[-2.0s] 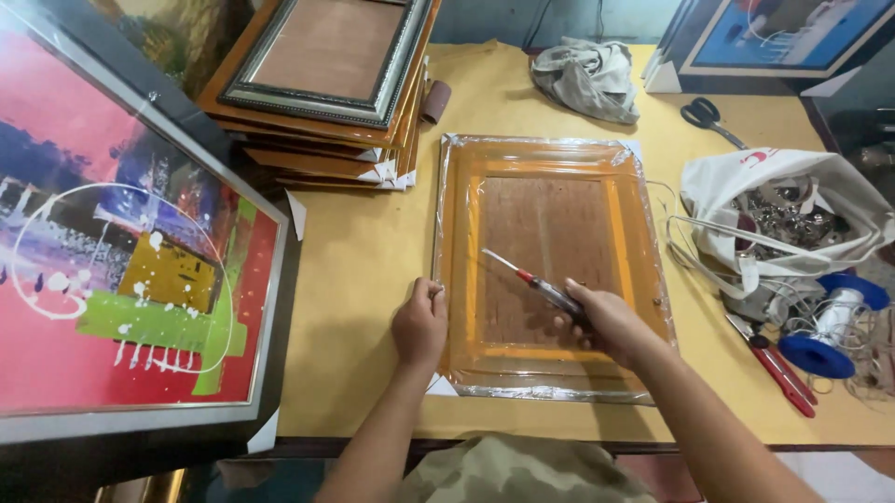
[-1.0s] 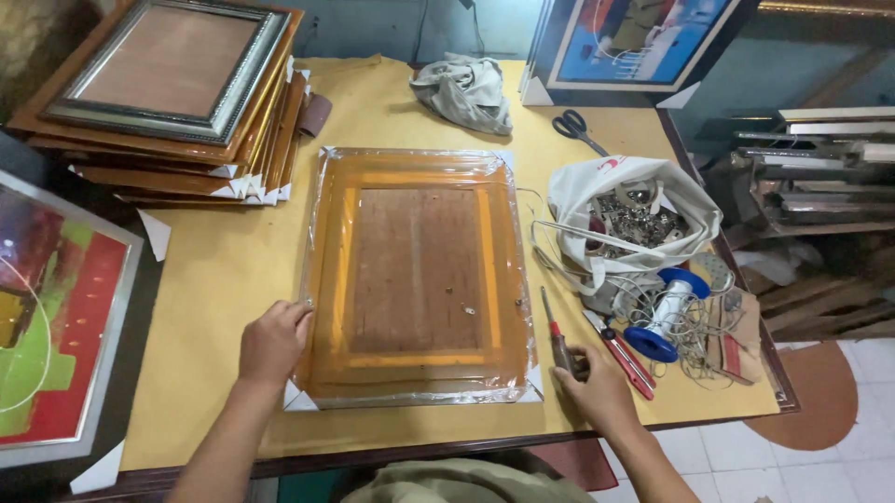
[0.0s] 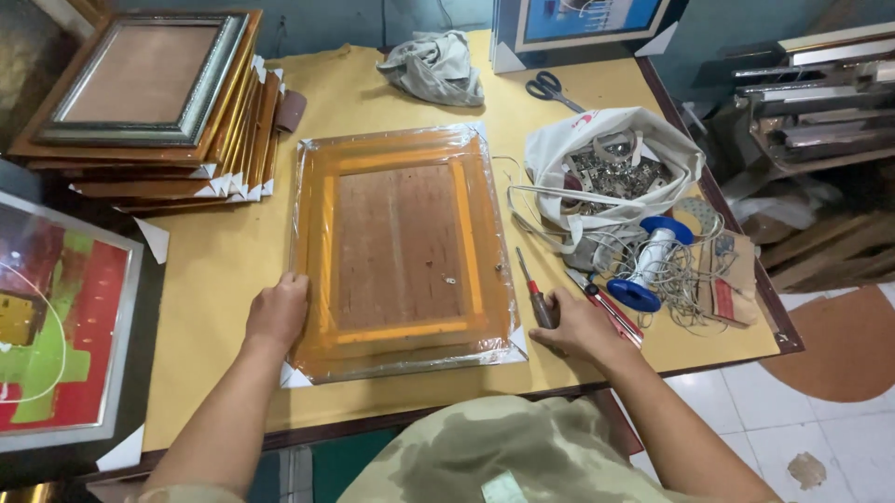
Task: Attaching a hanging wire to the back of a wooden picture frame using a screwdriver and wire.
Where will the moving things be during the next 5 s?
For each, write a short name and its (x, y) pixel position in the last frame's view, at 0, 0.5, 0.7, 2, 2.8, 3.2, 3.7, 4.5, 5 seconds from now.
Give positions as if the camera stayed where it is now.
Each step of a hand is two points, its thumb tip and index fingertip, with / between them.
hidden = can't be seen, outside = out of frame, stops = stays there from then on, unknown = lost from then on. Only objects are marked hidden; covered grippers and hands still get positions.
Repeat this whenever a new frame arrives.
length of white hanging wire: hidden hidden hidden hidden hidden hidden hidden (673, 308) (743, 207)
blue spool of wire: (650, 261) (650, 261) (650, 261) (650, 261) (650, 261) (650, 261) (686, 252) (668, 247) (668, 247)
left hand: (293, 301)/(296, 297) (295, 294)/(289, 293) (294, 292)/(288, 293) (293, 293)/(293, 291) (294, 290)/(282, 296) (283, 284)/(286, 280) (551, 288)/(555, 272) (669, 309)/(642, 302) (724, 182)/(739, 210)
right hand: (531, 336)/(549, 312) (528, 335)/(550, 314) (527, 333)/(550, 315) (531, 331)/(548, 307) (528, 314)/(548, 304) (528, 317)/(549, 305) (690, 299)/(694, 301) (679, 321)/(688, 322) (793, 195)/(765, 158)

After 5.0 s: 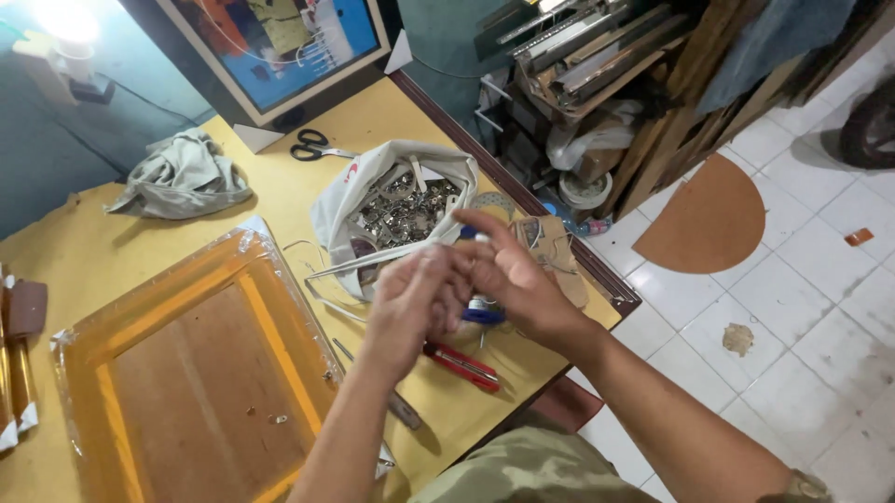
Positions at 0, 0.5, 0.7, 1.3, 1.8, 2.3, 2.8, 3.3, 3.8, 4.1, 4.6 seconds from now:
length of white hanging wire: (459, 272) (270, 356) (236, 374) (194, 428) outside outside outside outside outside (265, 391) (199, 446)
small metal hanger piece: (280, 419) (280, 419) (280, 419) (280, 419) hidden hidden hidden (257, 398) hidden hidden hidden
left hand: (435, 248)/(467, 266) outside/(9, 466) outside outside outside outside outside outside (214, 439)/(247, 417) (205, 404)/(238, 382) outside
right hand: (474, 263)/(458, 208) (465, 272)/(471, 289) (452, 250)/(463, 269) (472, 194)/(470, 212) outside (175, 476)/outside (232, 458)/(237, 454) (235, 416)/(253, 414) (318, 300)/(316, 277) (286, 378)/(306, 399) (311, 335)/(329, 347)

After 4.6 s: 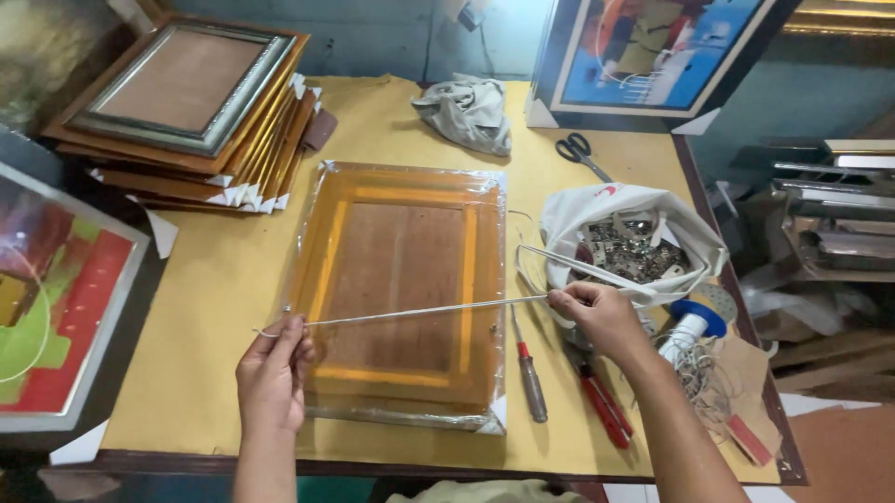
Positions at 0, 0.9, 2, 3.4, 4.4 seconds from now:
length of white hanging wire: (427, 310) (403, 328) (390, 324) stops
left hand: (296, 322)/(298, 318) (294, 321)/(298, 311) (291, 317)/(292, 310) (295, 313)/(295, 304) (276, 315)/(274, 311)
right hand: (550, 294)/(551, 312) (297, 323)/(296, 313) (310, 315)/(304, 309) (302, 316)/(297, 309) (283, 323)/(296, 321)

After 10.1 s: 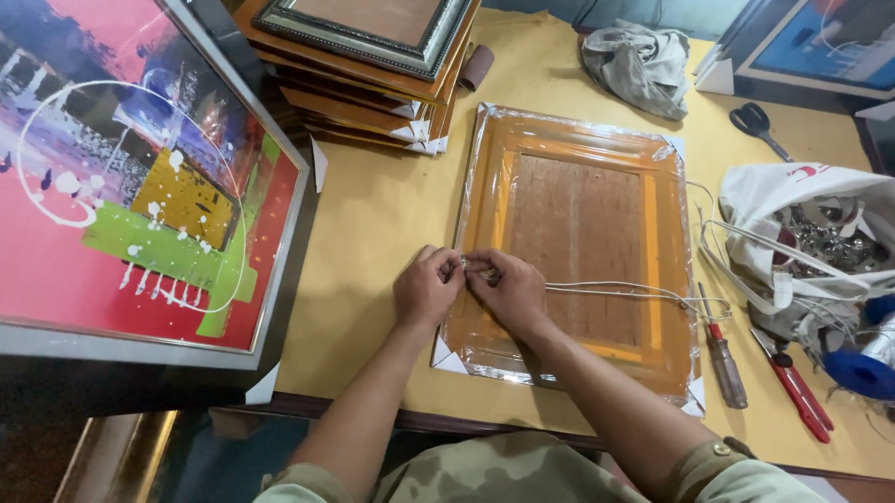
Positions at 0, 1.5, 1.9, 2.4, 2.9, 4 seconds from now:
right hand: (470, 279)/(471, 260) (468, 281)/(471, 263) (469, 281)/(479, 280) (480, 276)/(485, 273) stops

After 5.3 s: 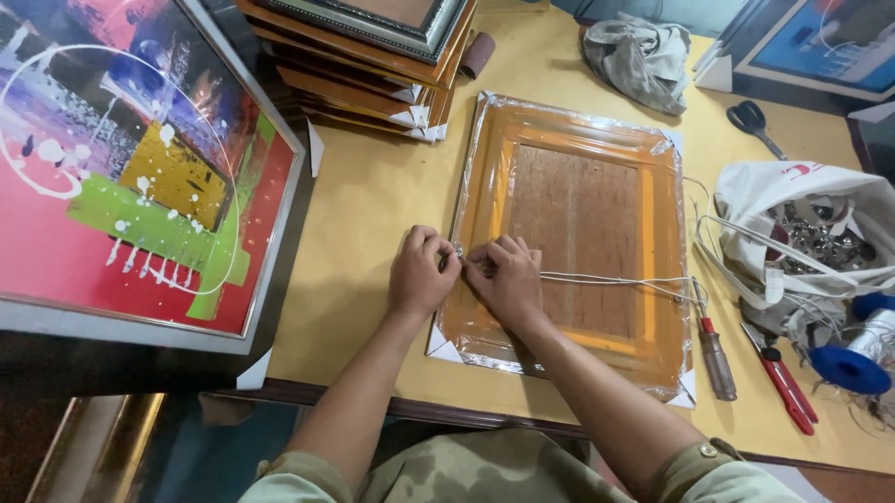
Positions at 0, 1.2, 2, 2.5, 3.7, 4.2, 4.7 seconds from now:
left hand: (453, 258)/(446, 257) (454, 256)/(450, 255) (449, 248)/(450, 247) (455, 256)/(458, 252) (442, 241)/(442, 238) (448, 246)/(451, 238) (450, 253)/(454, 246)
right hand: (466, 268)/(473, 264) (462, 260)/(468, 262) (479, 256)/(475, 241) (480, 258)/(477, 245) (463, 246)/(461, 235) (458, 253)/(459, 248) (490, 265)/(486, 253)

